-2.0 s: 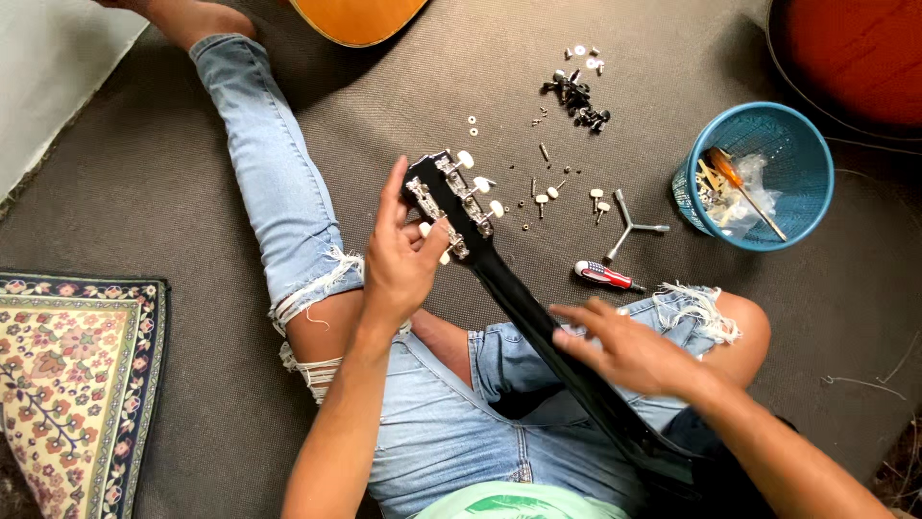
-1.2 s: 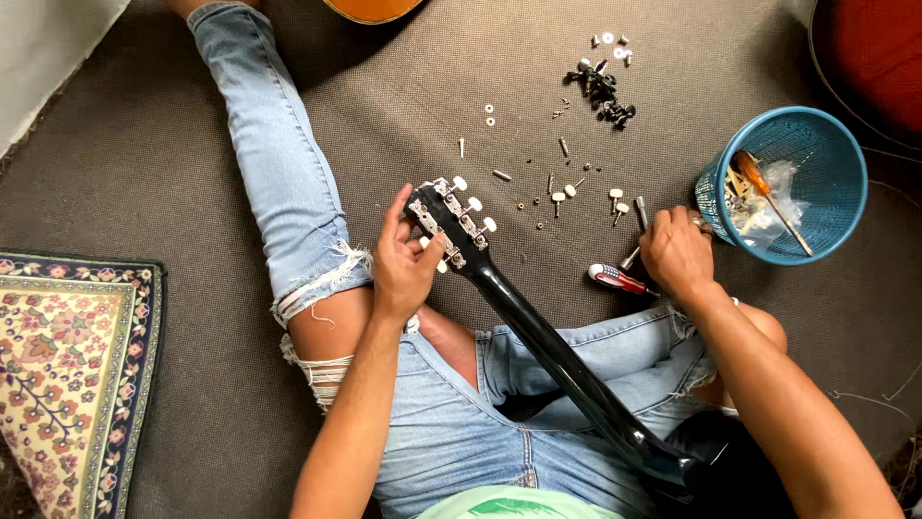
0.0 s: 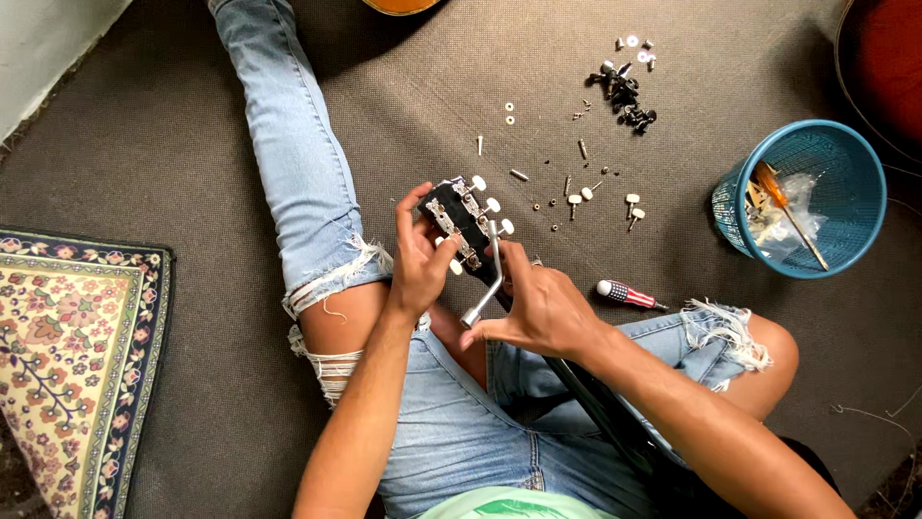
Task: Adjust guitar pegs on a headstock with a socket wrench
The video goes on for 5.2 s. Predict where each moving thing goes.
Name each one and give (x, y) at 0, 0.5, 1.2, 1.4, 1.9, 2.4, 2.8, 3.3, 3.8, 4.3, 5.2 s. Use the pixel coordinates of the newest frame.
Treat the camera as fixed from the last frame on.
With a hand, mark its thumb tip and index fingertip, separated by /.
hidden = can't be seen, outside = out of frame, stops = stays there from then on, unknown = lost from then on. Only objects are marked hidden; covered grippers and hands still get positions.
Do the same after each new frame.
Y-shaped metal socket wrench: (498, 280) (486, 273) (479, 285) (479, 286) (476, 288) (474, 284) (473, 292) stops
left hand: (455, 242)/(429, 185) (454, 239)/(426, 182) (440, 213)/(429, 185) (445, 220)/(435, 188) (443, 214)/(432, 173) (444, 220)/(437, 187) (438, 214)/(426, 183) (440, 213)/(425, 181) (437, 217)/(424, 185) (446, 219)/(432, 188) (446, 218)/(428, 191)
right hand: (462, 340)/(488, 252) (457, 321)/(482, 266) (448, 345)/(477, 277) (453, 347)/(479, 279) (450, 349)/(475, 281) (442, 325)/(476, 279) (457, 270)/(476, 276) stops

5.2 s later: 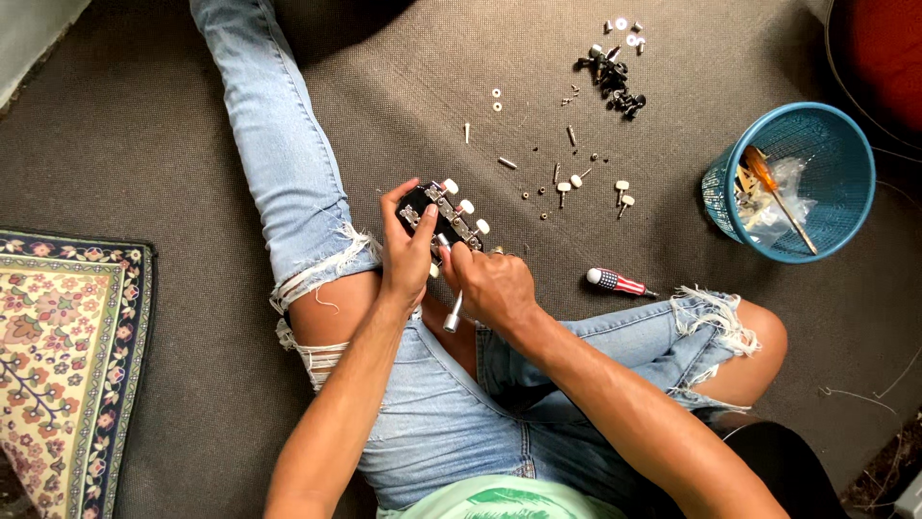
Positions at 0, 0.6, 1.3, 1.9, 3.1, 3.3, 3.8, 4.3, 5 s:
left hand: (434, 208)/(415, 181) (433, 210)/(406, 169) (439, 256)/(416, 167) (439, 251)/(405, 174) (433, 267)/(401, 171) (436, 263)/(392, 174) (430, 256)/(403, 197) (430, 247)/(433, 211) (432, 243)/(445, 217)

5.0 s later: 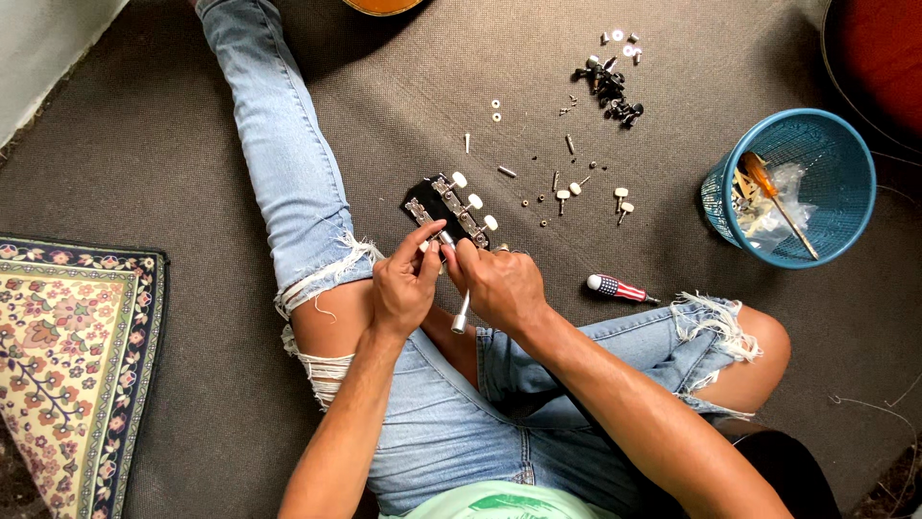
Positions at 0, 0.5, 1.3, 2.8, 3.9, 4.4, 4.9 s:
Y-shaped metal socket wrench: (468, 287) (473, 288) (477, 287) (485, 234) stops
left hand: (432, 249)/(444, 225) (435, 245)/(416, 211) (438, 245)/(397, 192) (437, 243)/(399, 187) (429, 250)/(428, 237) stops
right hand: (449, 258)/(468, 269) (453, 257)/(472, 272) (454, 255)/(475, 273) (451, 244)/(487, 224) stops

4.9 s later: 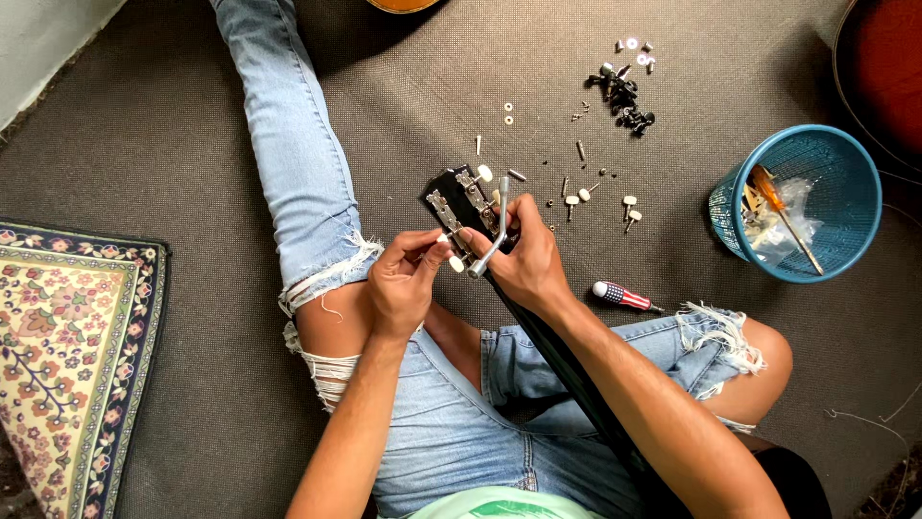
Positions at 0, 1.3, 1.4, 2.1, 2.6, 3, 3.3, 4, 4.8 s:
Y-shaped metal socket wrench: (503, 235) (497, 239) (498, 238) (506, 248) (505, 248) (501, 247) (502, 241) (497, 273) (491, 273)
left hand: (443, 244)/(438, 234) (453, 239)/(437, 240) (453, 237)/(437, 239) (459, 244)/(437, 248) (455, 246)/(433, 251) (454, 244)/(435, 246) (462, 236)/(418, 187) (461, 235)/(421, 184) (455, 216)/(428, 166)
right hand: (467, 242)/(505, 232) (465, 246)/(497, 236) (466, 245)/(498, 236) (471, 243)/(510, 234) (474, 242)/(511, 234) (471, 241)/(505, 235) (477, 235)/(504, 230) (477, 255)/(500, 268) (476, 244)/(494, 263)

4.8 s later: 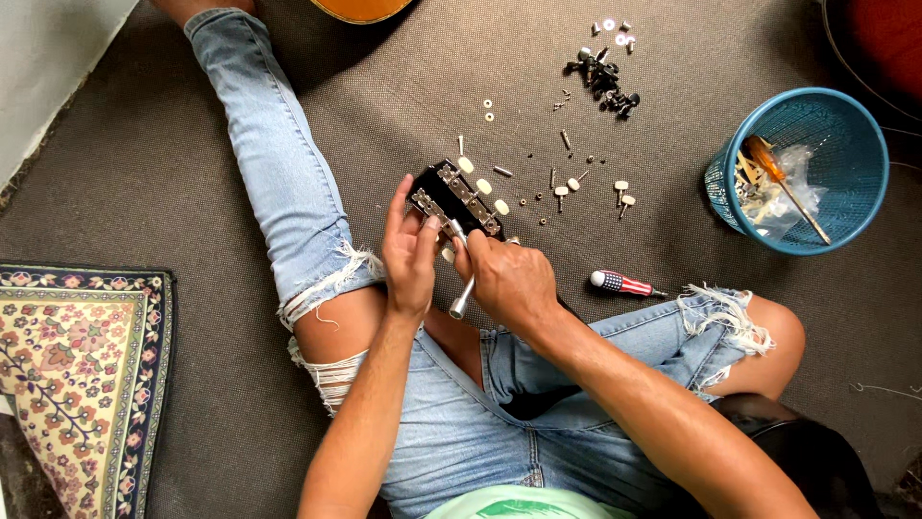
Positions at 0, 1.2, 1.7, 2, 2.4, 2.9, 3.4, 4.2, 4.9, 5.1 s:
Y-shaped metal socket wrench: (474, 272) (472, 276) (473, 273) (471, 273) (471, 273) (476, 270) (494, 260) (630, 225) (628, 236) (628, 236)
left hand: (434, 219)/(403, 171) (441, 235)/(398, 185) (440, 237)/(401, 189) (441, 232)/(398, 179) (442, 229)/(399, 179) (439, 231)/(397, 184) (431, 227)/(402, 185) (418, 223)/(402, 185) (445, 228)/(406, 186) (445, 230)/(407, 189)
right hand: (456, 245)/(477, 262) (453, 245)/(476, 262) (455, 245)/(477, 261) (456, 245)/(476, 260) (451, 244)/(473, 259) (454, 241)/(474, 262) (466, 240)/(488, 259) (635, 237)/(639, 220) (571, 180)/(567, 172) (546, 173)/(543, 165)

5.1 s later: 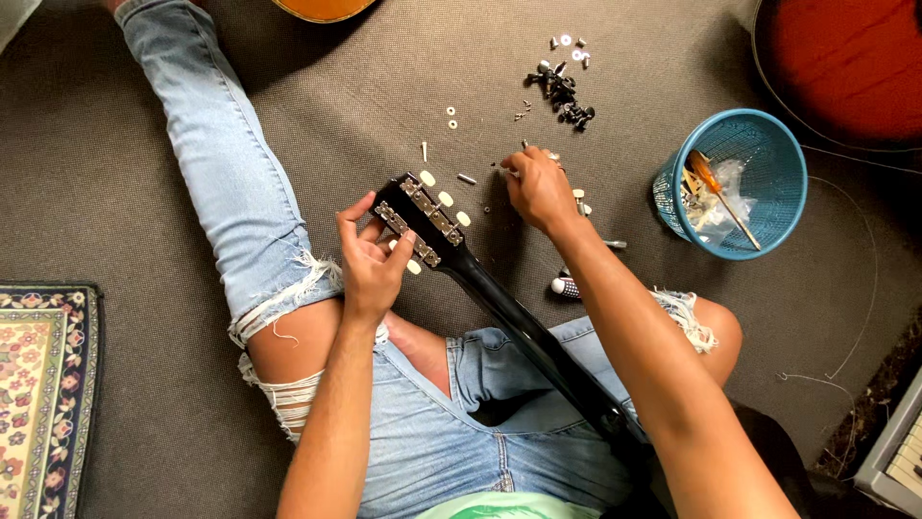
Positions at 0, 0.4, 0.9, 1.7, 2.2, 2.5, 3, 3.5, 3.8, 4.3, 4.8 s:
black guitar with white tuning pegs: (418, 221) (417, 217) (417, 216) (405, 207) stops
small metal tuner gear: (487, 209) (487, 209) (489, 207) (403, 242) (403, 241) (403, 243) (402, 239) (406, 235) stops
left hand: (412, 235)/(371, 193) (409, 230)/(369, 188) (408, 228)/(372, 189) (388, 222)/(369, 187) (389, 224)/(370, 184) (390, 225)/(371, 186) (386, 226)/(371, 189) (391, 231)/(370, 187) (393, 237)/(369, 185) (408, 242)/(370, 179) (418, 243)/(371, 183)
right hand: (509, 177)/(505, 170) (488, 192)/(488, 188) (484, 210)/(485, 207) (405, 246)/(412, 240) (410, 246)/(418, 236) (409, 250)/(415, 237) (412, 244)/(415, 234) (410, 241)/(415, 235) (410, 240)/(415, 236) (412, 246)/(417, 236) (427, 244)/(423, 224)

